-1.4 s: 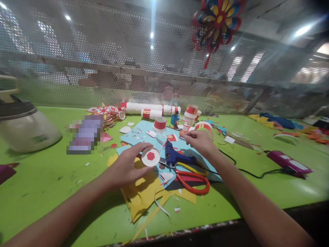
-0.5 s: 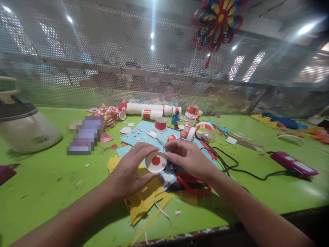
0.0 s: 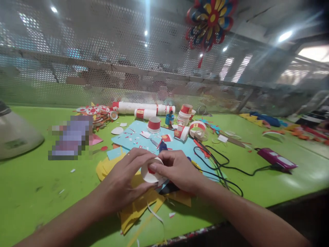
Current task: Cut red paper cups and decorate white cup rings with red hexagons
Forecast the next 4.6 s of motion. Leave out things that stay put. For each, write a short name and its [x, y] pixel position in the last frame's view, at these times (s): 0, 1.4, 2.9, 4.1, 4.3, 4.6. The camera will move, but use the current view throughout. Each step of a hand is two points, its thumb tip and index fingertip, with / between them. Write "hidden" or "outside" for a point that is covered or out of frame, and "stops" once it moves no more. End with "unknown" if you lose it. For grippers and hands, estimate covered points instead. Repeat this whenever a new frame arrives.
white cup ring with red hexagon: [153, 171] [150, 166] [137, 150] [142, 155] [142, 154] [143, 157]
left hand: [152, 178]/[159, 158] [149, 173]/[155, 153] [144, 159]/[137, 142] [144, 161]/[144, 147] [144, 160]/[144, 146] [145, 165]/[144, 148]
right hand: [150, 168]/[157, 171] [151, 162]/[155, 170] [191, 122]/[189, 130] [168, 143]/[169, 152] [169, 143]/[169, 151] [172, 140]/[172, 148]

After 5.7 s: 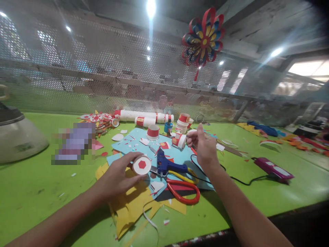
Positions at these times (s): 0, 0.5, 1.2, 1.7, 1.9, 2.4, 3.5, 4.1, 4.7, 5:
white cup ring with red hexagon: [142, 165] [146, 176] [147, 178] [129, 149] [126, 146] [128, 149] [130, 151] [132, 153] [133, 153] [140, 162]
blue hot glue gun: [167, 164] [167, 164] [167, 164] [167, 164] [167, 164] [164, 162] [201, 142] [202, 148] [201, 144] [204, 150]
left hand: [144, 173]/[145, 156] [148, 189]/[154, 170] [146, 190]/[156, 172] [137, 157]/[131, 142] [133, 153]/[125, 139] [136, 155]/[128, 142] [137, 155]/[130, 145] [139, 159]/[132, 146] [141, 160]/[135, 147] [144, 168]/[143, 155]
right hand: [201, 123]/[189, 136] [188, 129]/[183, 140] [185, 131]/[182, 142] [190, 129]/[187, 137] [191, 130]/[188, 137] [168, 168]/[174, 166] [206, 147]/[205, 142] [206, 152]/[205, 147] [198, 147]/[195, 142] [162, 153]/[164, 150]

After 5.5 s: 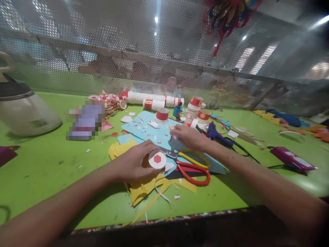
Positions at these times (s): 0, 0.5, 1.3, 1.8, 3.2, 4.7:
clear silver pen: [181, 135] [201, 129] [195, 157] [197, 153] [195, 162] [195, 163]
right hand: [176, 137]/[172, 137] [201, 127]/[191, 128] [180, 161]/[175, 160] [183, 154]/[180, 165] [171, 165]/[170, 169] [171, 165]/[170, 169]

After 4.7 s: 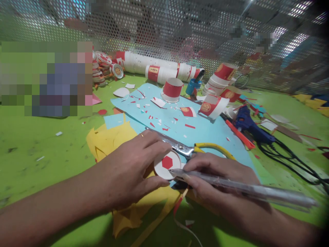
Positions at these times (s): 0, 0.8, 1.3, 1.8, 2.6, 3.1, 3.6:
left hand: [168, 176]/[173, 159] [168, 176]/[174, 158] [169, 177]/[176, 157] [169, 177]/[175, 160] [171, 177]/[180, 157] [173, 177]/[182, 157] [173, 176]/[184, 156]
right hand: [184, 175]/[181, 179] [184, 175]/[183, 179] [185, 178]/[184, 185] [183, 175]/[182, 181] [185, 178]/[183, 183] [184, 179]/[185, 184] [184, 179]/[185, 186]

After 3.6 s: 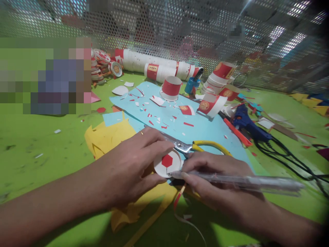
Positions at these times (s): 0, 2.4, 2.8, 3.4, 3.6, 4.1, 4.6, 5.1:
white cup ring with red hexagon: [167, 163] [171, 159] [179, 179] [174, 156] [171, 158] [174, 170] [176, 169] [168, 157]
clear silver pen: [235, 180] [227, 161] [244, 164] [234, 156] [232, 158] [227, 170] [239, 174] [246, 153]
left hand: [171, 172]/[182, 152] [167, 173]/[183, 140] [172, 194]/[188, 159] [171, 173]/[180, 140] [170, 173]/[178, 139] [177, 192]/[195, 153] [179, 192]/[194, 156] [173, 176]/[179, 153]
right hand: [181, 174]/[183, 181] [192, 158]/[188, 152] [207, 170]/[194, 162] [197, 153]/[192, 151] [193, 156]/[191, 156] [191, 162]/[184, 160] [198, 164]/[189, 164] [212, 139]/[200, 132]

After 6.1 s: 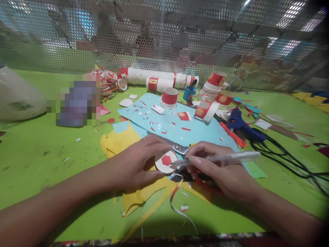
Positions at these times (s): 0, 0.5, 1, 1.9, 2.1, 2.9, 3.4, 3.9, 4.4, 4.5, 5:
clear silver pen: [215, 160] [210, 166] stops
left hand: [167, 173]/[178, 155] [169, 176]/[181, 153] [170, 175]/[173, 149] [167, 175]/[173, 142] [167, 174]/[172, 143] [166, 172]/[172, 144] [165, 171]/[172, 145] [165, 172]/[172, 144] [165, 171]/[173, 145] stops
right hand: [188, 157]/[188, 163] [184, 164]/[182, 170] [186, 165]/[185, 173] [186, 163]/[186, 171] [185, 164]/[186, 172] [186, 164]/[186, 172] [186, 164]/[186, 172] [187, 164]/[187, 172] [186, 167]/[187, 175] [186, 166]/[187, 175] [186, 164]/[186, 172]

